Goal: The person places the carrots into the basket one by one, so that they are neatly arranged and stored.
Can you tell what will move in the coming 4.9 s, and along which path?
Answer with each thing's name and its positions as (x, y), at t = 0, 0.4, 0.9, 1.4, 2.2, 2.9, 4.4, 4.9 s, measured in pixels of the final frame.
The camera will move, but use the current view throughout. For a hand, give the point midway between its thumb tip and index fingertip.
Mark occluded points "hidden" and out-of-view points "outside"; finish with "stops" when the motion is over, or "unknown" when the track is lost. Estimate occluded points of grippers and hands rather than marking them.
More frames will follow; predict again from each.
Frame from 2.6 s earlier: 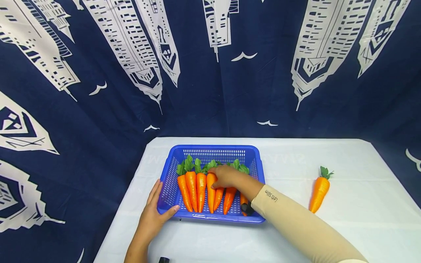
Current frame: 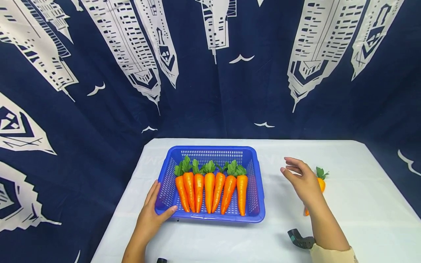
orange carrot with green leaves: (318, 189) (318, 189) (318, 189) (315, 192) (315, 193) (308, 184) (272, 159) (259, 149)
right hand: (288, 162) (309, 171) (324, 177) (324, 181) (323, 181) (316, 171) (275, 146) (260, 136)

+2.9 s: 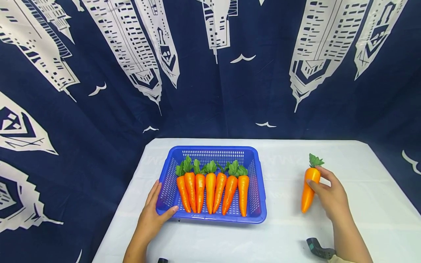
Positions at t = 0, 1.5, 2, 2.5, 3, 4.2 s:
orange carrot with green leaves: (310, 186) (274, 160) (260, 150) (243, 147) (224, 157) (217, 178)
right hand: (318, 172) (276, 146) (261, 136) (244, 135) (228, 143) (219, 168)

